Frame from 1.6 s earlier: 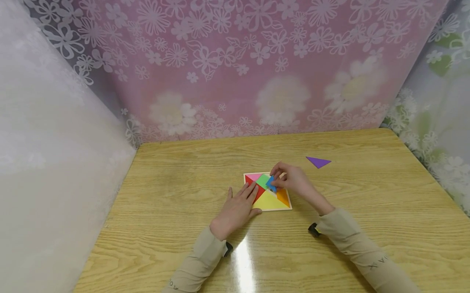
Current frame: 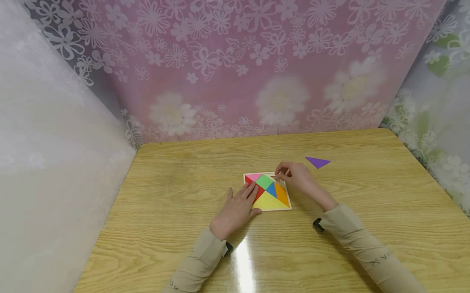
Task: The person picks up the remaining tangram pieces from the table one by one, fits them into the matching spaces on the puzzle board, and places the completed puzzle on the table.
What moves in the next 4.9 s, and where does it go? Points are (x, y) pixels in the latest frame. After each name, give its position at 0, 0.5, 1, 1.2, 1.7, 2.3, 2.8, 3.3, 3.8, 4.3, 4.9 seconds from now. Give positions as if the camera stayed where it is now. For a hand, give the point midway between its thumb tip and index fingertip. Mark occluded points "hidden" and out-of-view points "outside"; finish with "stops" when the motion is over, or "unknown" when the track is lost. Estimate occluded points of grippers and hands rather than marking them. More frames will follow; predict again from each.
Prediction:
purple triangle tangram piece: (318, 162) (317, 161) (315, 160) (316, 161) (317, 162) (310, 161) (300, 162) (292, 166) (288, 171) (284, 173) (279, 176)
right hand: (282, 175) (299, 165) (318, 160) (320, 161) (321, 163) (314, 160) (304, 161) (299, 161) (293, 165) (287, 168) (280, 172)

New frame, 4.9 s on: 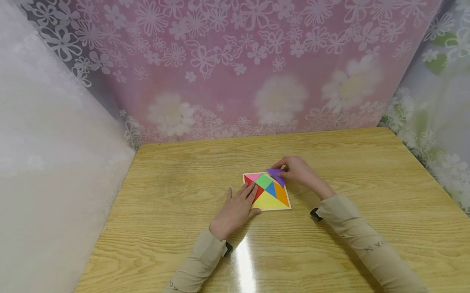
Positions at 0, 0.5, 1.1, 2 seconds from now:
right hand: (279, 171) (277, 173) (277, 170) (284, 184)

